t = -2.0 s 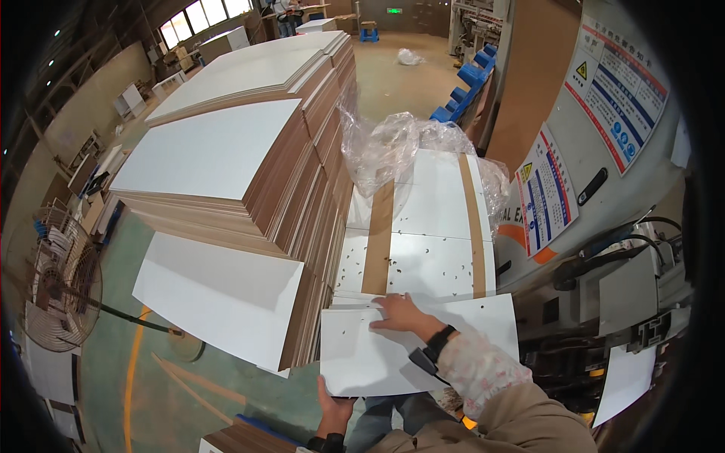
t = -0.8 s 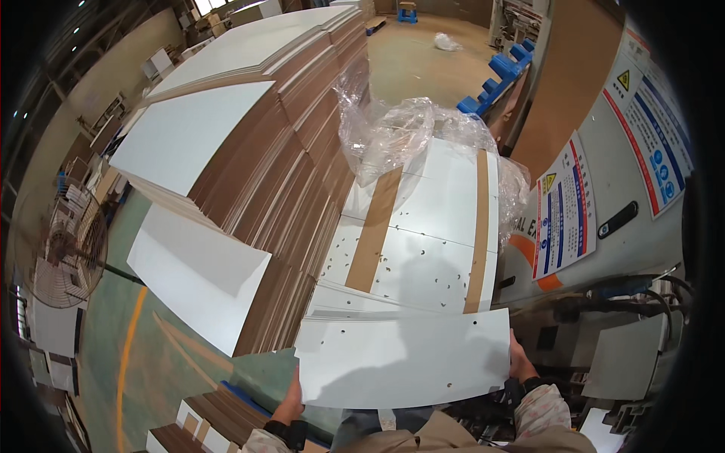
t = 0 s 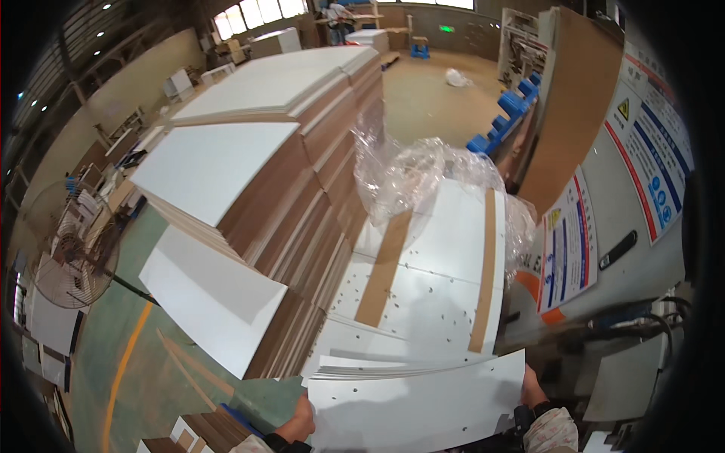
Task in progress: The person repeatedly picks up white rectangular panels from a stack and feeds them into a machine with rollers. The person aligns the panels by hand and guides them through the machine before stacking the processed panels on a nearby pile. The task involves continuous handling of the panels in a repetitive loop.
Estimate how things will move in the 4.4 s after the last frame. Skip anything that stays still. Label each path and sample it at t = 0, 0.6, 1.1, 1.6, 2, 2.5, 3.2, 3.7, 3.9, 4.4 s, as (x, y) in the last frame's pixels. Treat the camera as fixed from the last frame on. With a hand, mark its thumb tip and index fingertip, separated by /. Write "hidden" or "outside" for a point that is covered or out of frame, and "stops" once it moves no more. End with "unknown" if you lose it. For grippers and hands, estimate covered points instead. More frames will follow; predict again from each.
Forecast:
bundle of white drilled panels: (417, 403) (411, 392) (408, 388) (421, 378) (404, 385) (306, 438) outside outside outside outside
left hand: (309, 389)/(323, 389) (319, 339)/(321, 329) (322, 343)/(321, 326) (327, 347)/(330, 339) (295, 396)/(308, 391) outside outside outside outside outside
right hand: (520, 358)/(505, 360) (521, 378)/(520, 373) (530, 373)/(526, 360) (501, 369)/(501, 361) (461, 355)/(458, 348) (283, 393)/(284, 388) (169, 442)/(177, 445) (147, 435)/(155, 438) (149, 417)/(159, 428) (143, 428)/(148, 438)

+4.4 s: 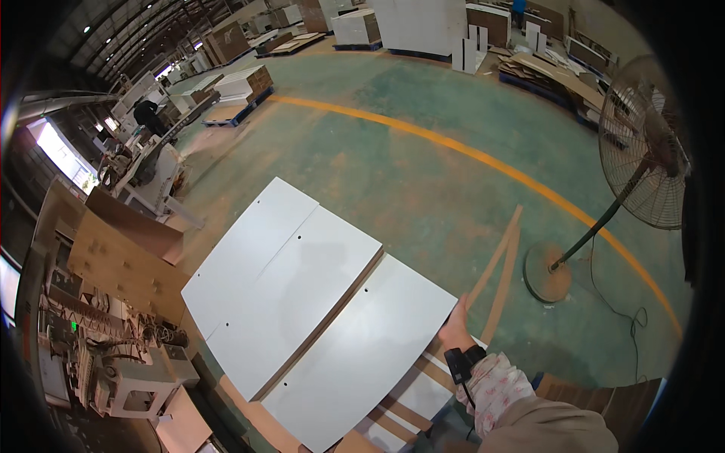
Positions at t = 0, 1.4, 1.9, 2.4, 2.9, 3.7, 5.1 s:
bundle of white drilled panels: (360, 353) (340, 278) (340, 278) (340, 278) (340, 278) (340, 278) hidden
left hand: (334, 447)/(326, 437) (328, 433)/(334, 439) outside outside outside unknown
right hand: (466, 294)/(440, 291) outside unknown

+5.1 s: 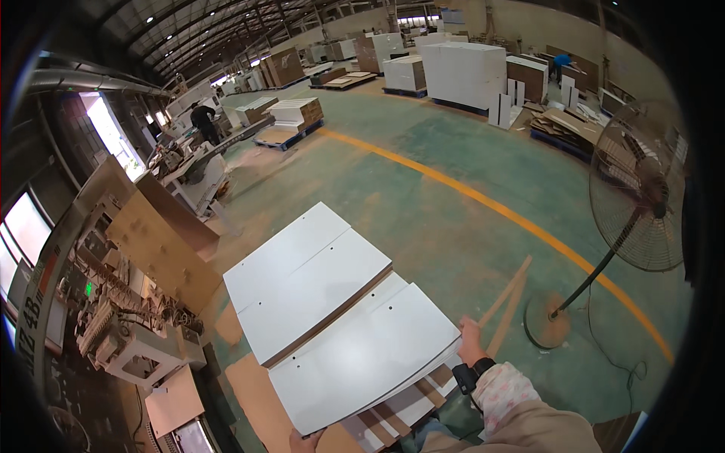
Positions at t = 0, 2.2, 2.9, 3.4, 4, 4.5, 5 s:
white drilled panel: (365, 357) (389, 348) (389, 348) (389, 348) hidden hidden hidden
left hand: (321, 428)/(314, 420) (296, 416)/(300, 413) (558, 433)/(555, 430) (632, 409)/(632, 393) (626, 408)/(627, 395) (605, 410)/(606, 406) unknown
right hand: (464, 313)/(460, 317) (462, 450)/(461, 448) unknown

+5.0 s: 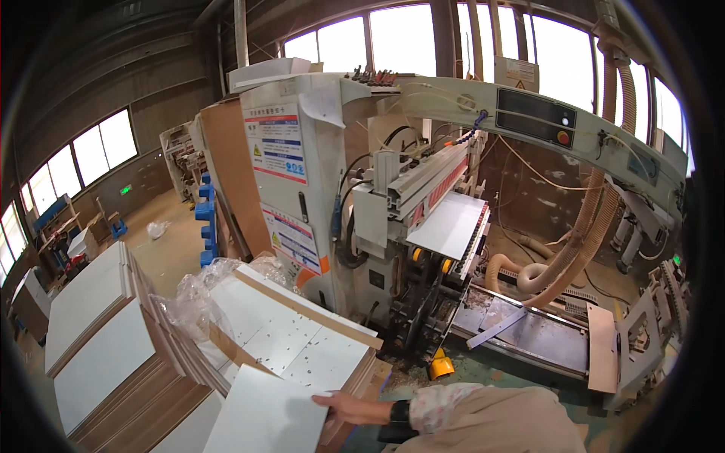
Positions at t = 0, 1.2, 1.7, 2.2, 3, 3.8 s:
white rectangular panel: (266, 421) (447, 227) stops
right hand: (313, 397)/(309, 401) (462, 237)/(473, 234) (464, 230)/(472, 236) (471, 230)/(468, 233) (480, 224)/(469, 223) (478, 235)/(471, 234)

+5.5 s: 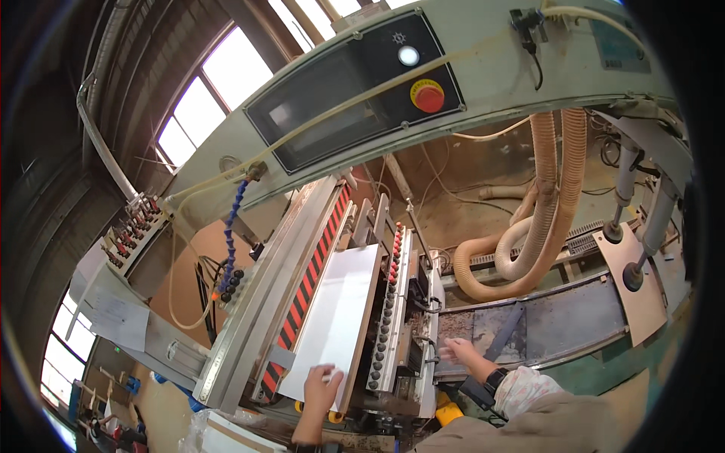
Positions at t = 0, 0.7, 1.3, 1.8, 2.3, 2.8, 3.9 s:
white rectangular panel: (334, 323) (335, 318) (320, 311) (311, 307) (330, 312) (315, 300) (335, 333)
white rectangular panel: hidden hidden (352, 320) (348, 318) (357, 318) (346, 318) (452, 321)
left hand: (340, 373)/(331, 368) (354, 350)/(340, 334) (325, 340)/(320, 317) (315, 336)/(315, 309) (339, 352)/(351, 350) (318, 342)/(324, 337) (357, 412)/(358, 409)
right hand: (447, 340)/(443, 346) (486, 347)/(482, 351) (443, 357)/(440, 360) (358, 321)/(356, 322) (350, 314)/(364, 308) (351, 307)/(350, 311) (501, 331)/(508, 309)

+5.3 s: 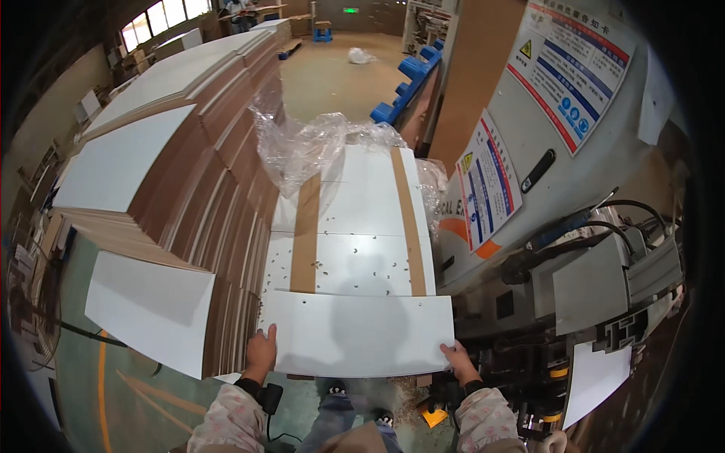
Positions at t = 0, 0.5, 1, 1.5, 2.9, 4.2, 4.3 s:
white rectangular panel: (360, 334) (361, 332) (370, 323) (370, 323) (370, 323) hidden hidden
white rectangular panel: (149, 308) (149, 308) (149, 308) (138, 309) (301, 421) (613, 370) (614, 370)
left hand: (275, 329)/(264, 337) (285, 336)/(265, 334) (196, 395)/(200, 396) (104, 304)/(104, 304) (140, 412)/(142, 393) (558, 399)/(550, 404) (561, 399)/(553, 405)
right hand: (441, 346)/(444, 340) (438, 343)/(445, 334) (340, 365)/(336, 358) (237, 357)/(252, 342) (339, 414)/(346, 402) (603, 375)/(599, 384) (604, 375)/(600, 384)

